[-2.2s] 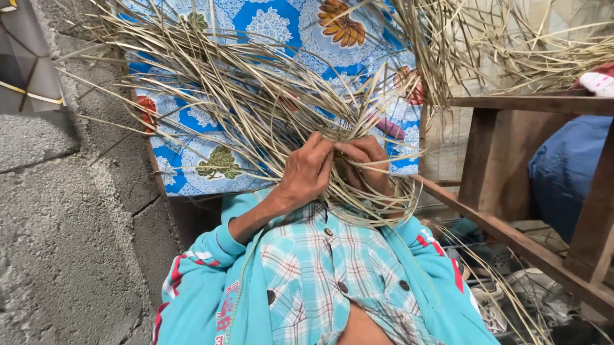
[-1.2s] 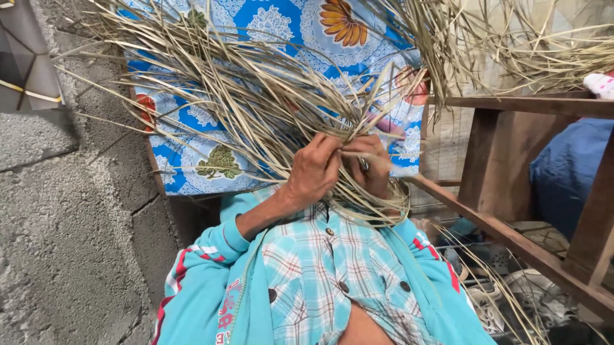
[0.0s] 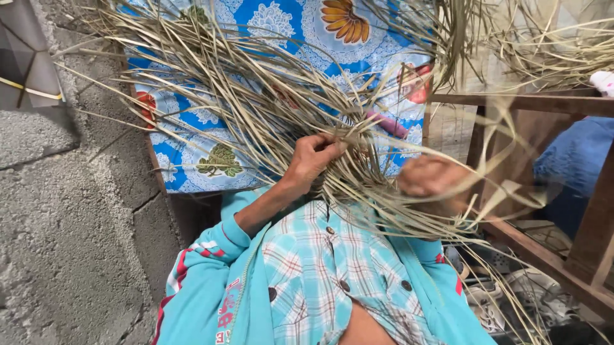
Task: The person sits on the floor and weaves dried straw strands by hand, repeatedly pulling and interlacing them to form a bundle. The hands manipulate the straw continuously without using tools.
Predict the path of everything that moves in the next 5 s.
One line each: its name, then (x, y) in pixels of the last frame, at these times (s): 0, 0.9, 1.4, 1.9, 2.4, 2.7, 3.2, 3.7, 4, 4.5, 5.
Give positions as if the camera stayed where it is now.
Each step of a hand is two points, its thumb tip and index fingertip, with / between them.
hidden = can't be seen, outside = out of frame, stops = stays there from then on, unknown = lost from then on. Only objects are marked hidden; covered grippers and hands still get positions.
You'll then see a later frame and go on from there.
left hand: (342, 144)/(342, 146) (342, 142)/(337, 137) (337, 139)/(340, 138) (344, 136)/(341, 148) (366, 184)/(364, 184) (356, 205)/(358, 206) (341, 147)/(338, 146) (337, 150)/(342, 149) (341, 150)/(344, 145) (346, 152)/(346, 156) (344, 144)/(346, 148)
right hand: (438, 194)/(423, 187) (342, 145)/(339, 131) (338, 149)/(340, 140) (346, 165)/(351, 161) (451, 171)/(440, 171) (469, 159)/(462, 164) (367, 150)/(365, 140) (345, 150)/(345, 144) (347, 158)/(349, 156) (350, 148)/(350, 145) (352, 146)/(354, 146)

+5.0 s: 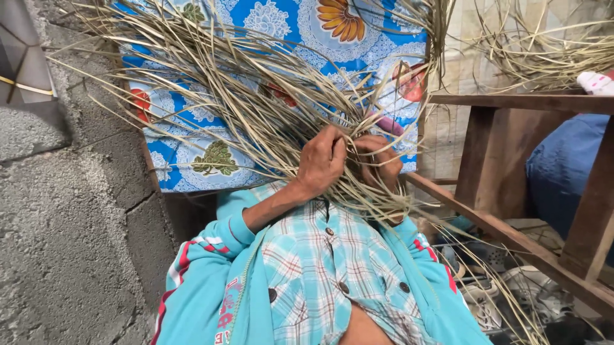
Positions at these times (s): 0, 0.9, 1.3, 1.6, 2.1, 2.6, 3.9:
right hand: (350, 143)/(352, 143) (353, 148)/(354, 146) (380, 159)/(376, 155) (351, 144)/(351, 130) (355, 144)/(353, 133) (355, 143)/(355, 135) (350, 147)/(351, 142)

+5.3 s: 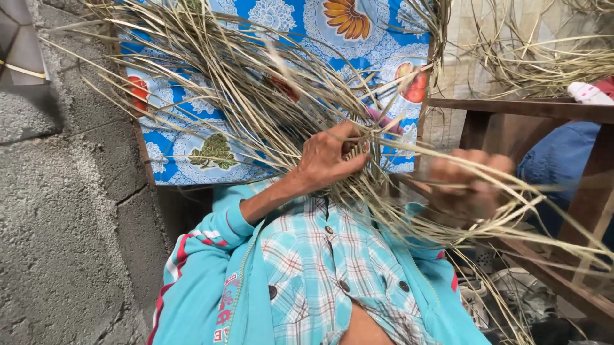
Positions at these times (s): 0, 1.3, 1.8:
partly woven bundle of dried straw: (311, 118) (259, 114) (255, 118)
left hand: (366, 148)/(357, 143) (173, 90)/(130, 78) (267, 144)/(263, 144)
right hand: (483, 191)/(476, 196) (287, 165)/(292, 120) (291, 173)/(291, 143)

